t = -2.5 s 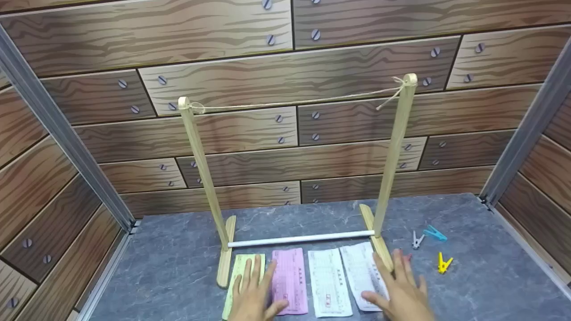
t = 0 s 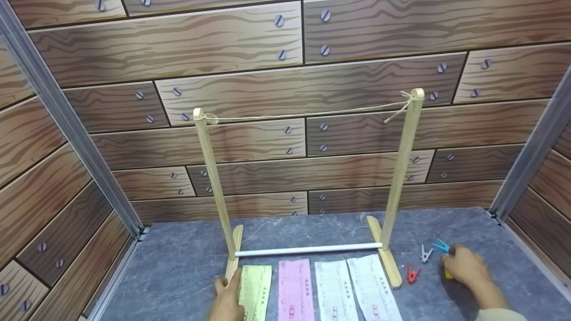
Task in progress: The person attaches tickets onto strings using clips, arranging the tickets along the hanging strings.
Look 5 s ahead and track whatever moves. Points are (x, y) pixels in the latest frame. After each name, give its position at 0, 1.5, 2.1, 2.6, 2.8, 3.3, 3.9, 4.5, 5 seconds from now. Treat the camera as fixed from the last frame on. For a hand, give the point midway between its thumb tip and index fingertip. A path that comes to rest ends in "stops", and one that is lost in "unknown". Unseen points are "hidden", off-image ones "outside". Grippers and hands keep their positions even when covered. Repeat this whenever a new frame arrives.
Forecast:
green paper ticket: (254, 294) (255, 283) (251, 271) (241, 271) (241, 271) (247, 264) (257, 246) (251, 245) (246, 233)
yellow clip: hidden (437, 244) (431, 228) (426, 217) (423, 216) (410, 209) (407, 196) (397, 192) (388, 178)
left hand: (248, 291) (253, 281) (250, 265) (243, 249) (242, 249) (246, 239) (253, 223) (251, 209) (244, 195)

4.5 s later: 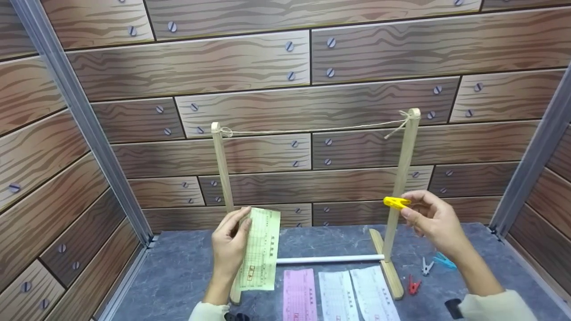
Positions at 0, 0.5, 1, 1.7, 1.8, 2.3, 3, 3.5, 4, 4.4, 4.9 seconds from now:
green paper ticket: (260, 250) (255, 238) (258, 230) (256, 220) (257, 218) (250, 203) (248, 187) (246, 178) (246, 167) stops
yellow clip: (397, 202) (388, 189) (376, 182) (357, 178) (353, 176) (335, 165) (320, 151) (311, 142) (305, 138) (304, 139) (288, 131)
left hand: (260, 216) (254, 203) (253, 196) (250, 185) (250, 183) (245, 170) (243, 153) (239, 145) (238, 136) stops
right hand: (406, 209) (399, 195) (386, 187) (369, 182) (365, 181) (347, 168) (326, 150) (318, 141) (312, 138) (310, 138) (296, 131)

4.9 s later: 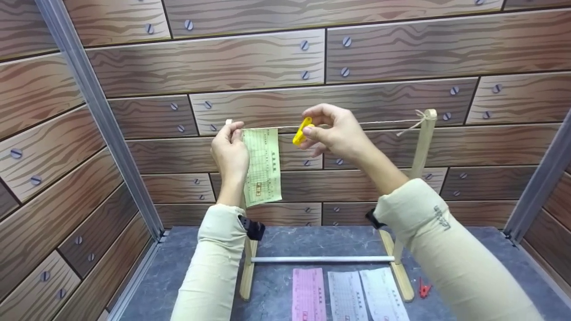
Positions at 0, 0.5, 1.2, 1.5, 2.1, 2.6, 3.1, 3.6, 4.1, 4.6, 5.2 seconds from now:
yellow clip: (302, 130) (279, 118) (261, 115) (260, 118) (256, 122) (256, 126) (256, 125) (257, 124) (257, 130) stops
left hand: (252, 133) (252, 134) (249, 134) (249, 134) (249, 133) (249, 133) (250, 130) (249, 127) (247, 135) (247, 159) (250, 191)
right hand: (311, 130) (288, 118) (272, 113) (270, 115) (264, 118) (262, 121) (263, 123) (262, 120) (287, 116) (326, 137) (354, 179)

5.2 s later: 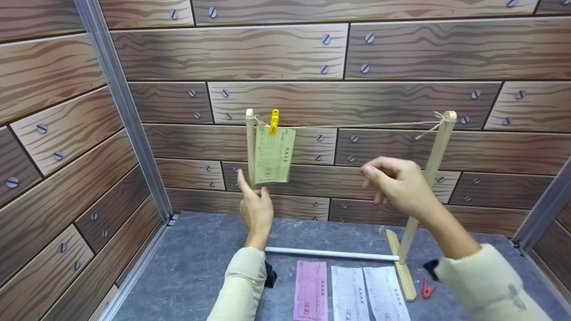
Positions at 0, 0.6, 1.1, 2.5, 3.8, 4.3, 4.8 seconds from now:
red clip: (427, 291) (427, 291) (427, 291) (426, 296) (432, 296) (438, 296) (440, 295)
left hand: (261, 181) (264, 210) (282, 233) (310, 271) (307, 268) (306, 269) (304, 273)
right hand: (368, 176) (415, 207) (442, 237) (429, 289) (434, 288) (438, 288) (440, 288)

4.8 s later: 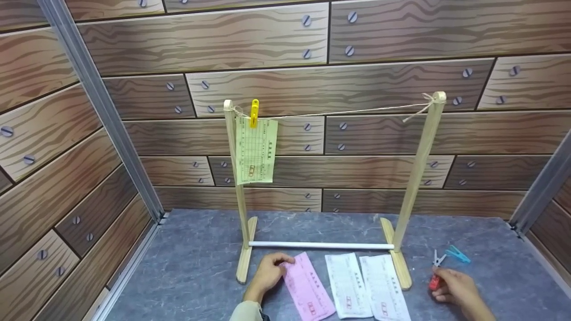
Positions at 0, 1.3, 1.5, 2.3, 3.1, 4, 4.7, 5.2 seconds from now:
pink paper ticket: (307, 287) (288, 281) (288, 279) (289, 272) (289, 268) (292, 259) (291, 256) (290, 250)
red clip: (434, 283) (430, 282) (427, 280) (419, 263) (410, 248) (401, 234) (398, 226) (400, 221)
left hand: (298, 266) (292, 245) (293, 248) (297, 243) (297, 239) (298, 231) (298, 226) (297, 220)
right hand: (436, 274) (434, 270) (431, 268) (421, 254) (412, 244) (402, 230) (399, 222) (403, 216)

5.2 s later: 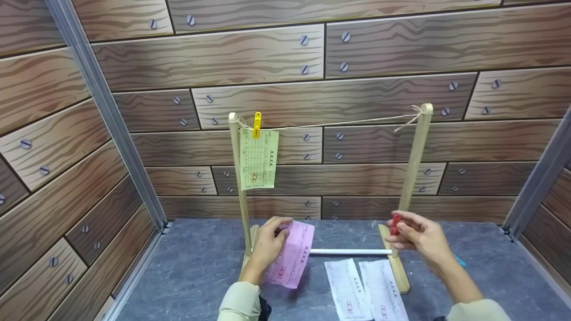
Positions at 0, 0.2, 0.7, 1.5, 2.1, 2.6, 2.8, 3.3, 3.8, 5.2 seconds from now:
pink paper ticket: (292, 254) (293, 250) (299, 237) (300, 222) (301, 210) (299, 201) (296, 197) (306, 179) (306, 168) (305, 157)
red clip: (395, 225) (396, 223) (395, 221) (399, 208) (399, 207) (393, 196) (389, 188) (377, 163) (366, 153) (338, 126)
left hand: (298, 227) (299, 222) (302, 209) (302, 195) (301, 183) (301, 175) (300, 172) (302, 163) (298, 146) (298, 135)
right hand: (399, 221) (400, 218) (398, 215) (400, 206) (401, 202) (395, 191) (392, 185) (378, 164) (366, 155) (340, 128)

